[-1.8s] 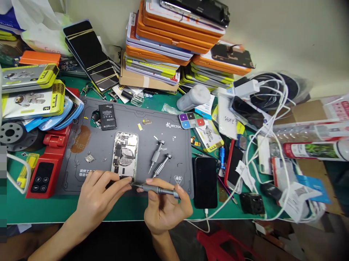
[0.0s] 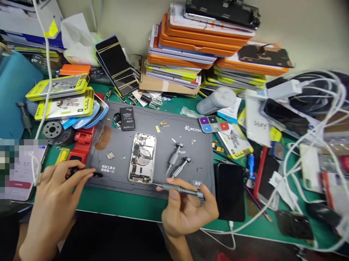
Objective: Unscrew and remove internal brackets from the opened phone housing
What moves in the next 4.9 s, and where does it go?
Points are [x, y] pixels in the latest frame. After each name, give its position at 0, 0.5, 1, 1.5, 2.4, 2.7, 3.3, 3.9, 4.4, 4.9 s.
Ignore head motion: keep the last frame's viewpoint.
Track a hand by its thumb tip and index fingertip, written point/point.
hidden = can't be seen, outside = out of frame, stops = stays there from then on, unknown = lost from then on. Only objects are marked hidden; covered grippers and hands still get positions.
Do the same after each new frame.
matte gray precision screwdriver: [180, 189] [153, 189] [143, 189] [155, 186] [199, 170] [177, 171] [181, 164] [185, 172] [174, 150] [174, 150]
shiny gray precision screwdriver: [179, 168] [179, 168] [179, 168] [179, 168] [179, 168] [179, 168] [172, 167] [147, 187] [136, 175] [135, 176]
light gray precision screwdriver: [174, 157] [174, 157] [174, 157] [174, 157] [174, 157] [174, 157] [167, 157] [157, 155] stops
black phone speaker module: [76, 173] [85, 172] [94, 171] stops
left hand: [88, 177]/[93, 171] [118, 181]/[123, 176] [122, 180]/[128, 177] [130, 179]/[133, 176] [130, 174]/[135, 171] [119, 182]/[123, 187] [123, 186]/[118, 198] [119, 181]/[116, 194] stops
right hand: [170, 189]/[203, 190] [146, 185]/[157, 181] [142, 192]/[135, 189] [149, 187]/[163, 182] [205, 168]/[205, 165] [179, 162]/[187, 163] [177, 171]/[180, 170] [153, 185]/[175, 180] [144, 181]/[150, 175] [143, 182]/[150, 178]

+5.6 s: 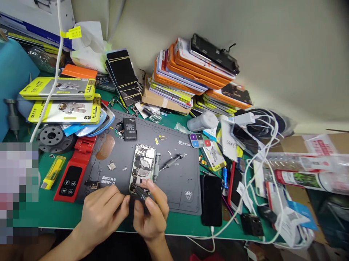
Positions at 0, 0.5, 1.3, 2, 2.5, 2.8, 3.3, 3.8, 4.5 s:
shiny gray precision screwdriver: [141, 194] [143, 200] [174, 211] [171, 192] [161, 189] [157, 191] [155, 190] [158, 191] [172, 193]
left hand: [125, 194]/[121, 209] [125, 193]/[122, 206] [130, 193]/[135, 189] [132, 189]/[137, 182] [133, 190]/[137, 183] [132, 189]/[134, 186] [130, 188]/[133, 186] [129, 187]/[131, 184] [131, 189]/[137, 184]
right hand: [145, 204]/[143, 201] [147, 202]/[154, 198] [160, 200]/[185, 198] [156, 196]/[170, 194] [152, 198]/[152, 194] [156, 201]/[165, 200] [155, 201]/[154, 200] [155, 203]/[166, 203] [171, 203]/[186, 196]

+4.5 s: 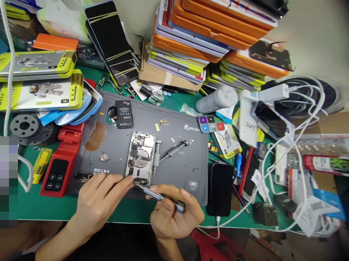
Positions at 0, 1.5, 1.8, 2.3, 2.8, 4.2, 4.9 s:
shiny gray precision screwdriver: [161, 198] [141, 181] [144, 190] [121, 181] [207, 180] [194, 171] [193, 177]
small black rectangular vibration module: hidden [130, 179] [131, 181] [98, 175] [102, 172] stops
left hand: [125, 182]/[130, 177] [108, 201]/[112, 202] [108, 202]/[113, 203] [105, 207]/[108, 210] [115, 198]/[122, 195] [136, 250]/[146, 247] unknown
right hand: [166, 199]/[184, 195] [136, 179]/[131, 176] [135, 184]/[132, 182] [114, 179]/[109, 171] [197, 177]/[224, 174] [193, 172]/[210, 158] [191, 177]/[214, 163]

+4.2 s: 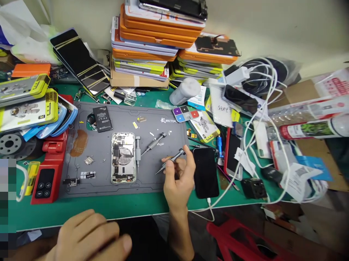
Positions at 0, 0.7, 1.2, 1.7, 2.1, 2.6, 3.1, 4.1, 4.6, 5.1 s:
shiny gray precision screwdriver: [172, 160] [171, 166] [175, 166] [176, 167] [177, 166] [173, 167] stops
right hand: [171, 161]/[184, 147] [169, 166]/[185, 150] [172, 168]/[191, 152] [173, 169]/[191, 153] [172, 169]/[192, 153] [166, 171]/[189, 153] [162, 170]/[191, 154] stops

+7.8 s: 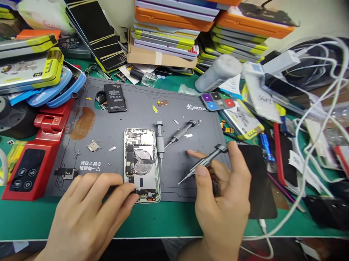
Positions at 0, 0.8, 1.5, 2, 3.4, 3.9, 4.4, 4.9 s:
shiny gray precision screwdriver: [204, 163] [204, 162] [204, 162] [204, 162] hidden [148, 216] [146, 219] [142, 221]
left hand: [128, 194]/[132, 186] [128, 203]/[137, 189] [131, 199]/[139, 191] [130, 195]/[136, 190] unknown

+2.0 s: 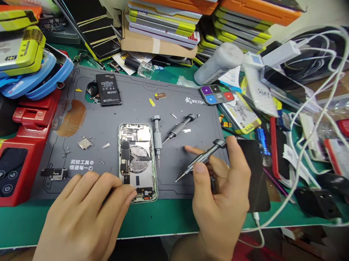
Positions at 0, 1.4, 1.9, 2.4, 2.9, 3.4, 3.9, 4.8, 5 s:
shiny gray precision screwdriver: [202, 159] hidden [143, 218] [141, 221] [137, 224] [142, 225] [140, 226] [229, 199] [127, 189]
small black rectangular vibration module: hidden hidden [125, 190] [124, 190] [122, 191] [122, 192] [120, 191] [121, 197] [120, 198]

